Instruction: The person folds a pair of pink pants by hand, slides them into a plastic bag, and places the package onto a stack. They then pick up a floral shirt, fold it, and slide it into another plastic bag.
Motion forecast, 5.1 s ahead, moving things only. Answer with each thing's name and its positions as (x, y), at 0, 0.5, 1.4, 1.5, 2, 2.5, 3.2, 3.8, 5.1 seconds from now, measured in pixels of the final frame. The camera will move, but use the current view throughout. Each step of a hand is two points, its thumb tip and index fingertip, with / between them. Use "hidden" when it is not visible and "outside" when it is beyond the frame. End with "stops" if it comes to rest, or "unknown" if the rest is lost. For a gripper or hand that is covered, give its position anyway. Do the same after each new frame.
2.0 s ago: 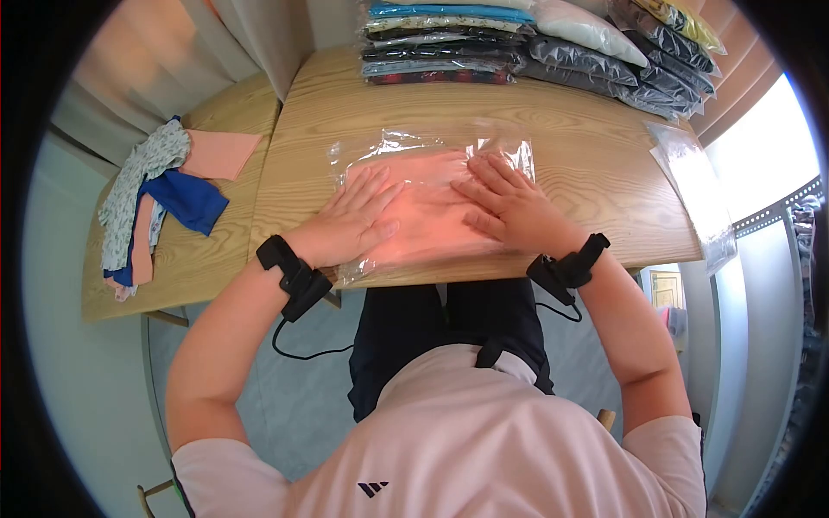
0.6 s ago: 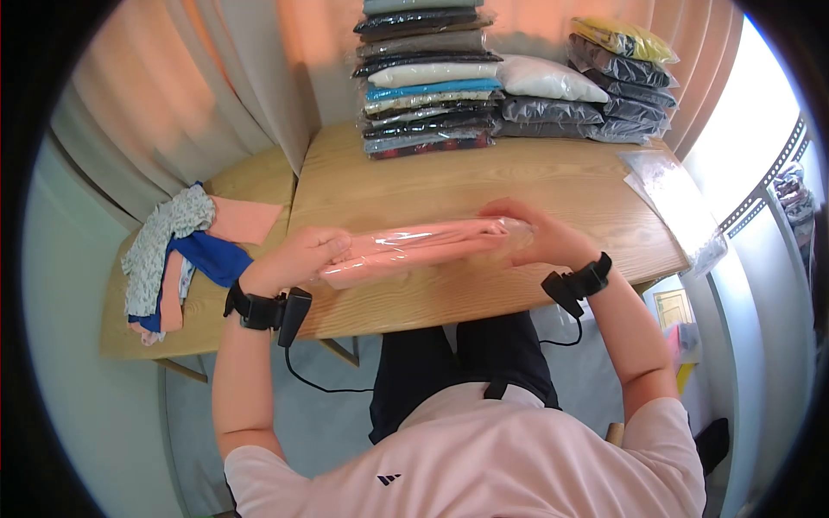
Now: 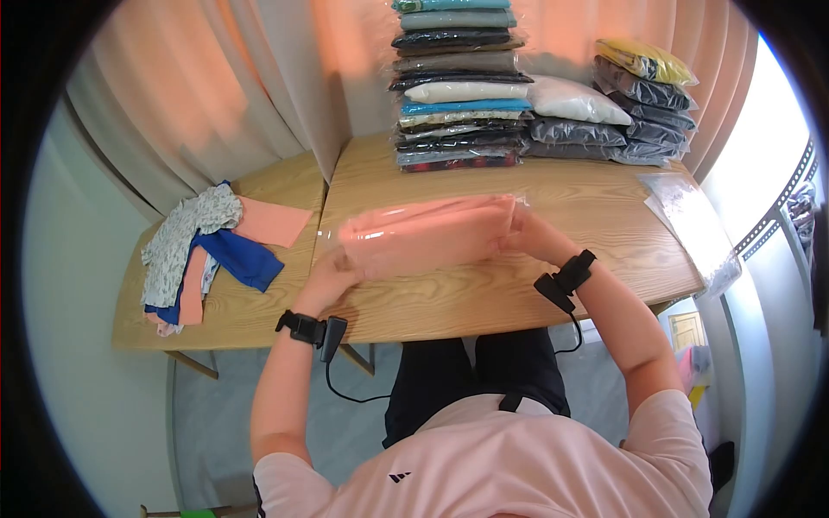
pink pants in clear plastic bag: (427, 236) (453, 267) (488, 289) (490, 289) (507, 266) outside outside stops
left hand: (370, 270)/(365, 244) (393, 270)/(397, 276) (431, 328)/(422, 319) (439, 333)/(428, 325) (430, 320)/(433, 318) (361, 295)/(360, 287) (364, 296)/(359, 278) (365, 299)/(358, 287) (234, 215)/(230, 211)
right hand: (494, 244)/(484, 219) (531, 255)/(523, 259) (529, 321)/(508, 311) (535, 308)/(514, 304) (556, 256)/(546, 250) outside outside outside (411, 216)/(403, 221)

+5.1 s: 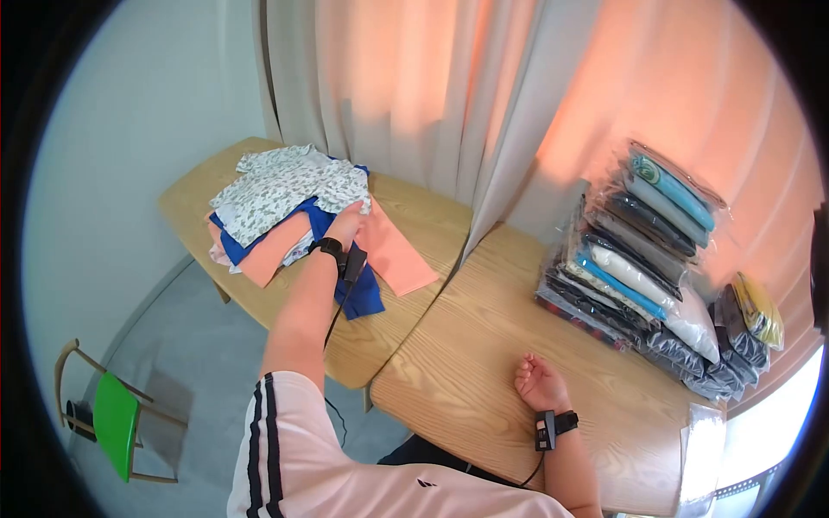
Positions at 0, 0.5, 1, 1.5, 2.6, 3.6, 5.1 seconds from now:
white and green floral shirt: (285, 188) (290, 185) (287, 177) (430, 197) (416, 383) (503, 423) (531, 414)
left hand: (368, 217)/(362, 205) (361, 214)/(351, 196) (350, 151)/(355, 125) outside (416, 3)/outside (465, 380)/(484, 356) (511, 323)/(514, 312)
right hand: (537, 356)/(529, 357) (535, 355)/(528, 358) (533, 357)/(528, 357) (509, 367)/(543, 331) (576, 499)/(560, 490) (572, 400)/(580, 383) (672, 368)/(664, 370)

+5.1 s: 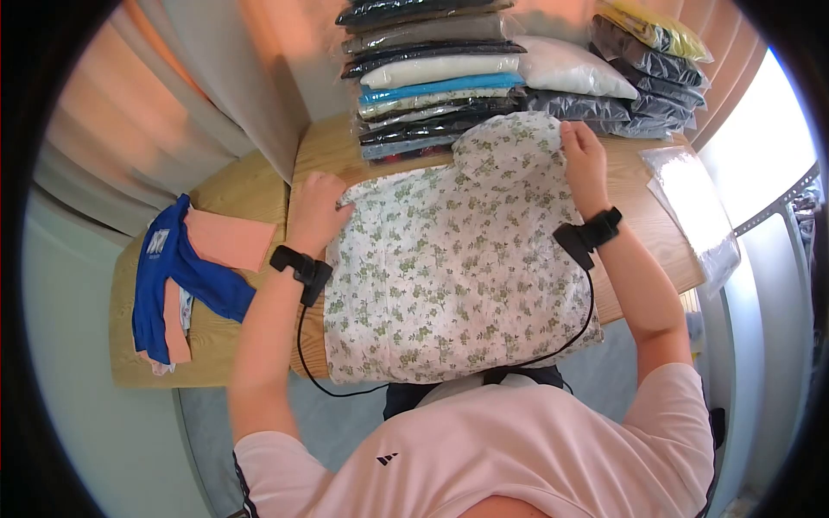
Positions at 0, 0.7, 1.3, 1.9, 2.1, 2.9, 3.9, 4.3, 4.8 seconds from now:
white and green floral shirt: (453, 265) (457, 298) (460, 258) (460, 271) (460, 271) (470, 278) (468, 240) (456, 237) (453, 236)
left hand: (348, 205)/(341, 194) (344, 252)/(347, 240) (321, 191)/(324, 176) (314, 334)/(312, 318) (345, 376)/(348, 375) (355, 357)/(351, 340) (471, 201)/(476, 192) (355, 202)/(353, 190) (363, 274)/(356, 262)
right hand: (564, 126)/(559, 134) (572, 236)/(560, 218) (549, 136)/(547, 122) (615, 306)/(611, 286) (610, 340)/(614, 324) (621, 310)/(602, 303) (571, 234)/(561, 230) (571, 234)/(561, 231) (561, 235)/(552, 231)

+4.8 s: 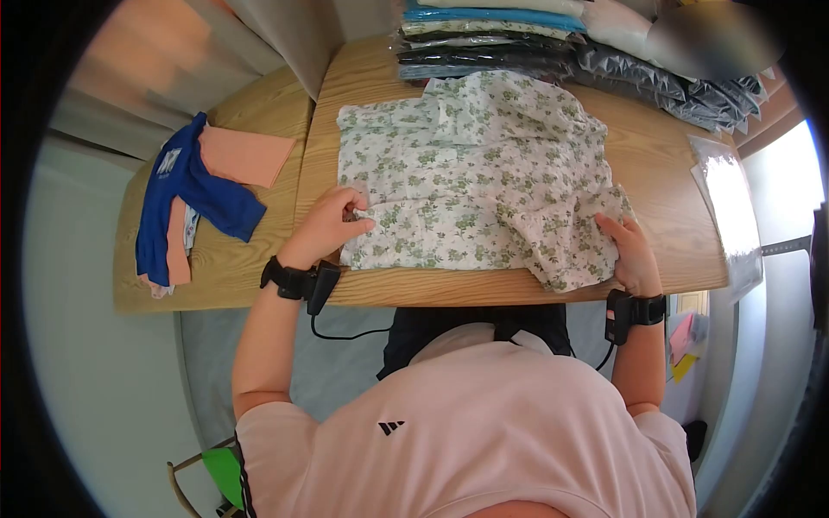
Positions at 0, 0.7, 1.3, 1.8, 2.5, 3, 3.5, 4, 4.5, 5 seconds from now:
white and green floral shirt: (477, 188) (468, 182) (486, 187) (487, 189) (486, 193) (486, 195) (502, 198) (503, 191) (491, 190) (488, 191)
left hand: (370, 220)/(363, 205) (347, 203)/(352, 203) (347, 202)/(351, 206) (336, 197)/(341, 199) (332, 198)/(337, 211) (353, 194)/(344, 178) (556, 178)/(553, 169) (552, 175)/(539, 149) (473, 155)/(462, 151) (475, 154)/(461, 139)
right hand: (599, 216)/(590, 207) (597, 190)/(578, 182) (617, 273)/(621, 263) (634, 219)/(628, 220) (623, 272)/(625, 274) (619, 267)/(634, 255) (617, 269)/(635, 272) stops

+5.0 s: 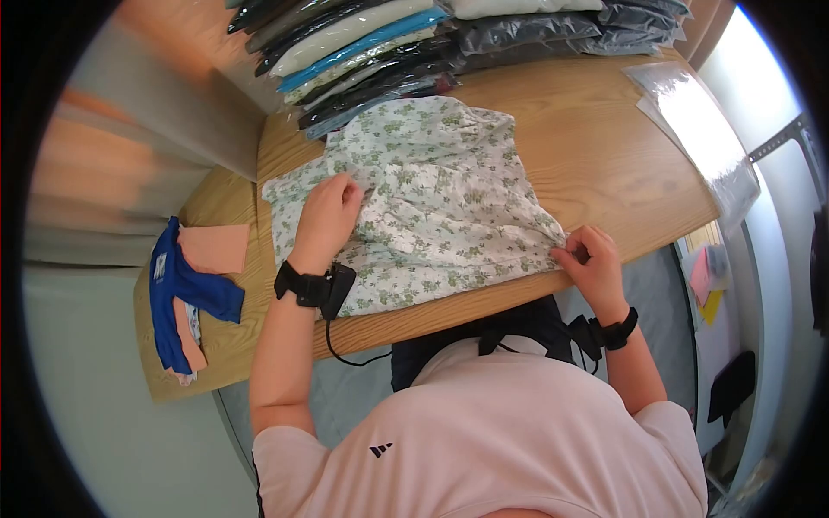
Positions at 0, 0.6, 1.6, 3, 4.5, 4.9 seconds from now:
white and green floral shirt: (408, 218) (422, 215) (428, 209) (410, 221) (412, 218) (405, 226)
left hand: (365, 197)/(353, 187) (392, 187)/(386, 157) (364, 285)/(380, 265) (359, 283)/(386, 260) (414, 295)/(418, 247) (427, 308)/(427, 256)
right hand: (556, 254)/(573, 252) (564, 258)/(569, 239) (571, 282)/(566, 269) (576, 259)/(572, 246) (576, 268)/(575, 236) (510, 264)/(494, 236)

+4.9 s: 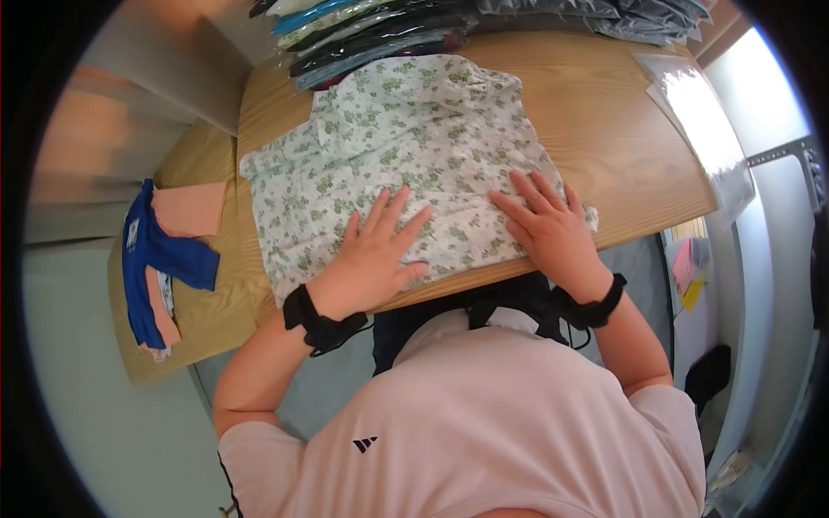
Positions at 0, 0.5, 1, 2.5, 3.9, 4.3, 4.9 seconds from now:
white and green floral shirt: (404, 175) (404, 175) (402, 188) (402, 205) (410, 186) stops
left hand: (422, 268)/(424, 212) (283, 244)/(287, 180) (236, 186)/(240, 158) (326, 219)/(349, 169) (426, 197)/(405, 176) (450, 200)/(428, 165) (424, 227)/(438, 181)
right hand: (514, 225)/(499, 194) (565, 207)/(544, 158) (375, 99)/(358, 68) (432, 100)/(410, 103) (529, 137)/(509, 123) (521, 87)/(504, 71) (529, 86)/(516, 82)

